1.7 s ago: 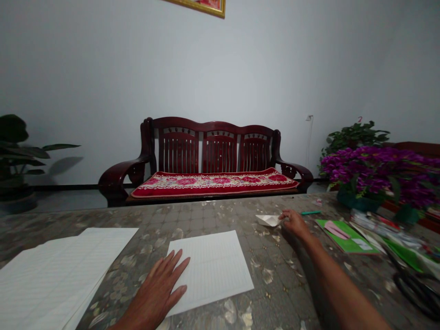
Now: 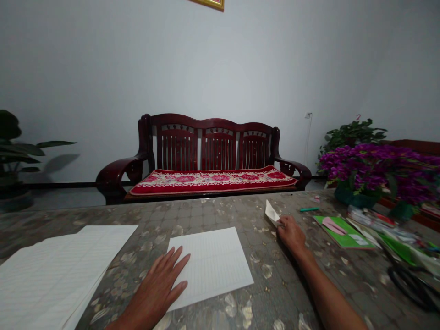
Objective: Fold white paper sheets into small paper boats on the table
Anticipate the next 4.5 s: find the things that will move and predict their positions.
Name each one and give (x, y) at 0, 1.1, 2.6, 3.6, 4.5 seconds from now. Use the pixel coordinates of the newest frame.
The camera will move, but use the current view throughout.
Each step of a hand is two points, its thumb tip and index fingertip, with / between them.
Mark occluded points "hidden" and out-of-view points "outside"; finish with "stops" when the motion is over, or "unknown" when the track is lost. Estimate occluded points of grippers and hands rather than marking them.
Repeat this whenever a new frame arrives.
small white paper boat: (272, 214) (257, 223) (210, 237) (204, 250) (204, 250)
left hand: (183, 281)/(190, 258) (183, 281)/(189, 258) (201, 239)/(203, 233) (202, 248)/(205, 251) (205, 253)/(204, 244)
right hand: (281, 228)/(276, 224) (268, 248)/(262, 234) (220, 245)/(215, 246) (208, 251)/(199, 250) (208, 250)/(203, 250)

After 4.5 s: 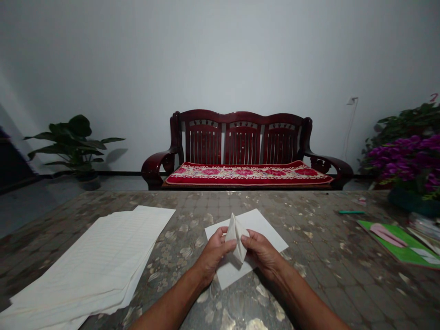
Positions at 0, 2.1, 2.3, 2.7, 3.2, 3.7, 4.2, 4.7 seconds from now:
small white paper boat: (236, 238) (233, 243) (232, 241) (233, 234) (236, 232) (233, 234) (233, 230) (232, 228)
right hand: (241, 238)/(234, 238) (239, 238)/(239, 242) (237, 244)/(237, 242) (241, 244)/(240, 246) (243, 242)/(240, 241) (241, 236)/(237, 243) (238, 240)/(232, 232) (245, 254)/(235, 233)

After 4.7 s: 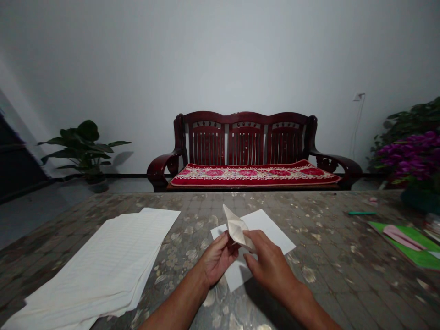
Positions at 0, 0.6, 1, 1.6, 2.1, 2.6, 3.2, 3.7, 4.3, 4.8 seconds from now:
small white paper boat: (237, 230) (237, 230) (293, 217) (293, 220) (295, 220) (298, 219) (298, 218) (299, 217) (302, 218) (308, 220)
left hand: (233, 232)/(234, 230) (231, 228)/(235, 230) (237, 236)/(233, 230) (238, 245)/(239, 242) (239, 247)/(239, 245) stops
right hand: (251, 256)/(240, 235) (256, 245)/(250, 247) (302, 229)/(300, 230) (307, 232)/(306, 225) (316, 228)/(311, 220) (289, 225)/(292, 223) (314, 234)/(308, 229) (310, 230)/(309, 223) (317, 232)/(313, 230) (316, 234)/(312, 225)

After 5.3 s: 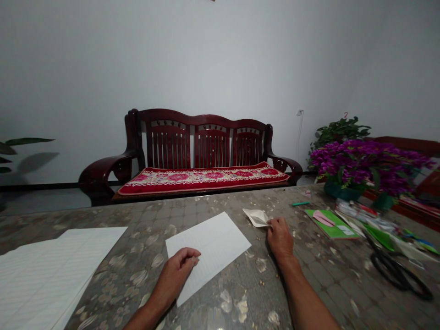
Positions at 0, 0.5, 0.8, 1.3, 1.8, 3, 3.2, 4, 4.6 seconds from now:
small white paper boat: (257, 217) (260, 216) (260, 219) (260, 216) (260, 213) (268, 212) (268, 212) (267, 215) (229, 216)
left hand: (197, 258)/(199, 257) (197, 258)/(198, 257) (198, 258)/(198, 258) (197, 258)/(198, 258) (198, 257)/(199, 258) (198, 265)/(203, 262) (197, 265)/(203, 264) (197, 264)/(203, 265) (205, 247)/(206, 237)
right hand: (272, 228)/(267, 224) (273, 228)/(268, 223) (279, 226)/(272, 222) (279, 226)/(270, 217) (267, 223)/(264, 218) (277, 224)/(272, 219) (280, 225)/(276, 217) (280, 225)/(275, 222) (234, 228)/(234, 230)

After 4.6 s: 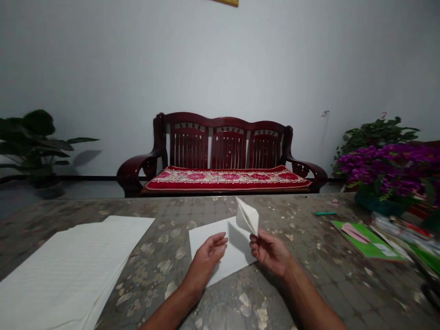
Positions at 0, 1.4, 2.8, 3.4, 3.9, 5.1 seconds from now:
small white paper boat: (247, 218) (217, 239) (223, 248) (214, 242) (219, 236) (222, 248)
left hand: (226, 245)/(225, 236) (228, 247)/(219, 235) (221, 244)/(224, 240) (221, 243)/(217, 236) (205, 239)/(209, 231) (217, 262)/(218, 266)
right hand: (254, 231)/(254, 232) (230, 252)/(225, 230) (234, 239)/(223, 238) (222, 257)/(223, 247) (234, 254)/(226, 254) (238, 257)/(230, 254)

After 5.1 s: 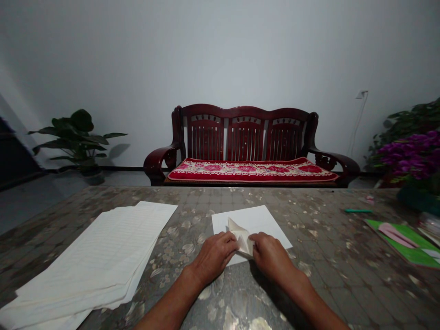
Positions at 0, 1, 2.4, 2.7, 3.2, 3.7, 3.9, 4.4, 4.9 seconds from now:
small white paper boat: (241, 237) (240, 236) (247, 238) (248, 238) (267, 219) (304, 217) (303, 217) (300, 217) (305, 216)
left hand: (237, 250)/(238, 254) (239, 256)/(244, 252) (242, 252)/(242, 253) (241, 250)/(247, 248) (224, 235)/(231, 230) (227, 240)/(233, 238) (227, 241)/(233, 240) stops
right hand: (258, 248)/(249, 243) (249, 248)/(239, 247) (258, 245)/(255, 239) (262, 264)/(257, 250) (282, 236)/(279, 237) (317, 233)/(314, 231) (316, 233)/(313, 228) (321, 232)/(315, 227) (297, 221)/(294, 212)

